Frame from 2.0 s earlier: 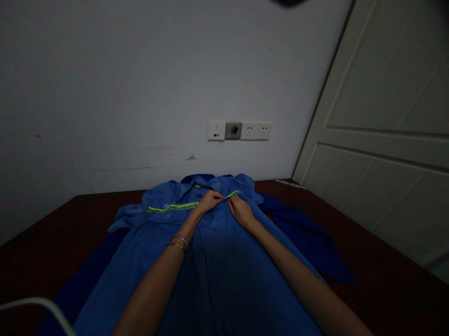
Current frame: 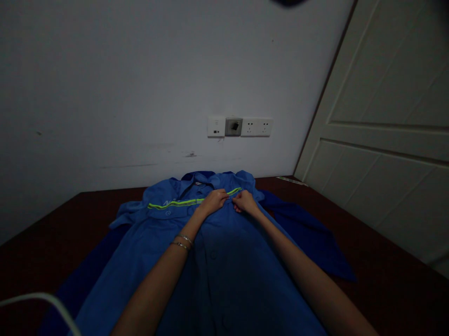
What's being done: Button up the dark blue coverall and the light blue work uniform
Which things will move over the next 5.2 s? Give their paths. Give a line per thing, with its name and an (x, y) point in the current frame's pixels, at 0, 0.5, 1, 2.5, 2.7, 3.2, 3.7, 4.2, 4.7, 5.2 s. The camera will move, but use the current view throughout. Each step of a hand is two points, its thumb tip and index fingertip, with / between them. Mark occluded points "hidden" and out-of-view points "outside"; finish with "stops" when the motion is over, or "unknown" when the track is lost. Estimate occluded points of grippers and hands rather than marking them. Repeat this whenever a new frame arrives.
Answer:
left hand: (227, 198)/(230, 200) (227, 200)/(228, 200) (228, 201)/(228, 202) (229, 200)/(225, 202) (228, 201)/(225, 202) (229, 201)/(227, 204) (228, 200)/(227, 202) (222, 191)/(221, 196) (151, 195)/(144, 193) (150, 194)/(146, 197)
right hand: (233, 201)/(234, 207) (231, 198)/(225, 197) (230, 200)/(229, 199) (231, 202)/(229, 200) (231, 203)/(229, 200) (231, 199)/(232, 203) (231, 198)/(231, 200) (239, 190)/(238, 187) (242, 177)/(246, 172) (244, 176)/(247, 178)

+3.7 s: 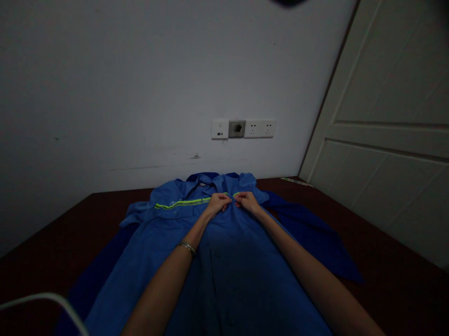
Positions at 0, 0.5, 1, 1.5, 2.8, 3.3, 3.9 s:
light blue work shirt with reflective stripe: (211, 243) (210, 242) (208, 241) (206, 236) (210, 234) (209, 232) (214, 256)
left hand: (232, 200)/(230, 202) (226, 192)/(225, 197) (157, 196)/(151, 194) (157, 194)/(153, 197) (195, 190)/(192, 187) (193, 168)/(191, 169) (145, 222)/(134, 234)
right hand: (234, 198)/(235, 200) (243, 190)/(241, 188) (246, 178)/(250, 173) (248, 177)/(251, 179) (221, 190)/(220, 187) unknown

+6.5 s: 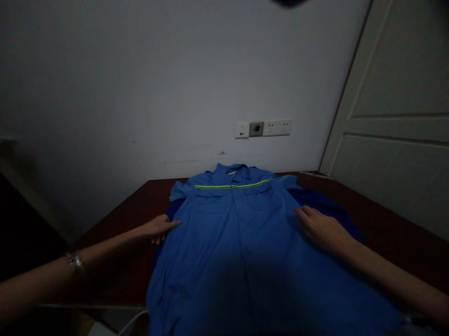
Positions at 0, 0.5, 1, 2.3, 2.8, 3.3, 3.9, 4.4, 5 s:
light blue work shirt with reflective stripe: (240, 230) (241, 230) (241, 232) (234, 223) (235, 224) (232, 218) (235, 214) (237, 219) (236, 218)
left hand: (183, 220)/(169, 233) (175, 226)/(166, 232) (187, 293)/(205, 266) (171, 187)/(172, 193) (169, 186)/(165, 189) (174, 184)/(173, 185) (180, 183)/(176, 186) (168, 190)/(165, 189) (213, 175)/(213, 174)
right hand: (297, 221)/(294, 217) (304, 213)/(306, 214) (272, 240)/(267, 233) (230, 210)/(228, 201) (231, 211)/(229, 201) (195, 198)/(196, 197) (168, 199)/(169, 200) (160, 209)/(156, 205) (290, 181)/(283, 182)

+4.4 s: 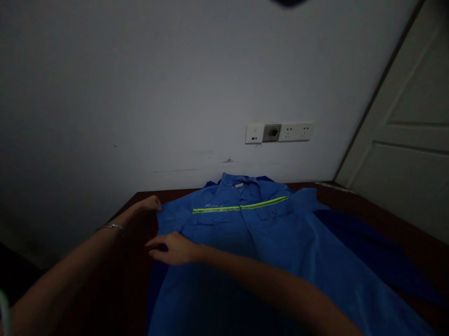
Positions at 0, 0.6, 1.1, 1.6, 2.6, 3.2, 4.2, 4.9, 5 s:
light blue work shirt with reflective stripe: (253, 246) (255, 254) (253, 252) (247, 251) (247, 247) (244, 244) (256, 245) (254, 261) (254, 261)
left hand: (163, 209)/(159, 209) (221, 192)/(222, 190) (320, 209)/(320, 201) (315, 211)/(317, 207) (325, 205)/(331, 202) (302, 193)/(302, 190) (294, 188)/(290, 178) (220, 226)/(224, 214) (218, 234)/(221, 218)
right hand: (154, 254)/(148, 246) (328, 207)/(317, 205) (355, 211)/(342, 208) (316, 190)/(311, 185) (307, 185)/(308, 186) (306, 184)/(310, 187) (278, 202)/(276, 194) (277, 235)/(270, 219) (270, 252)/(260, 230)

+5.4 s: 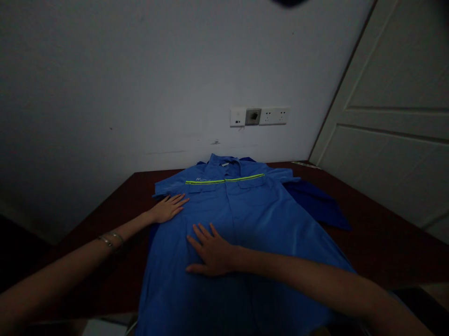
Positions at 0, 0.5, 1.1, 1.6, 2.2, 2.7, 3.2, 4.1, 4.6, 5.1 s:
left hand: (181, 209)/(188, 200) (199, 250)/(208, 229) (181, 282)/(197, 259) outside/(247, 308) (216, 326)/(241, 299) (213, 218)/(218, 203) (197, 207)/(201, 198) (203, 251)/(215, 239) (281, 203)/(281, 192) (278, 200)/(278, 192)
right hand: (189, 274)/(188, 236) (228, 255)/(221, 226) (308, 248)/(295, 226) (279, 238)/(267, 218) (292, 238)/(287, 215) (244, 220)/(241, 201) (268, 207)/(267, 194) (345, 285)/(321, 247) (383, 314)/(351, 293) (410, 325)/(368, 294)

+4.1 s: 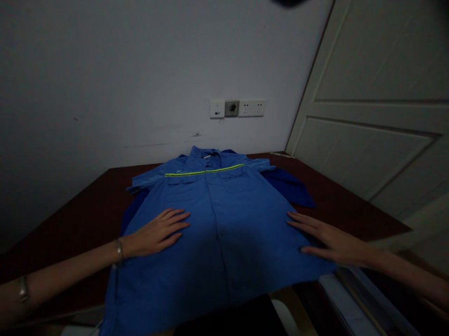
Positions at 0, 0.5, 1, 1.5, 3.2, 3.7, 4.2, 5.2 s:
light blue work shirt with reflective stripe: (213, 210) (213, 210) (213, 210) (213, 210) (215, 208) (211, 204) (208, 198) (212, 185)
left hand: (179, 236)/(192, 225) (257, 188)/(258, 179) (255, 186)/(255, 180) (259, 182)/(261, 174) (136, 179)/(134, 180) (165, 158)/(164, 155) (186, 156)/(184, 155) (232, 149)/(232, 150)
right hand: (306, 252)/(288, 223) (333, 270)/(309, 256) (351, 274)/(321, 254) (276, 219)/(268, 198) (150, 251)/(133, 244) (209, 150)/(204, 149) (243, 154)/(243, 156) unknown

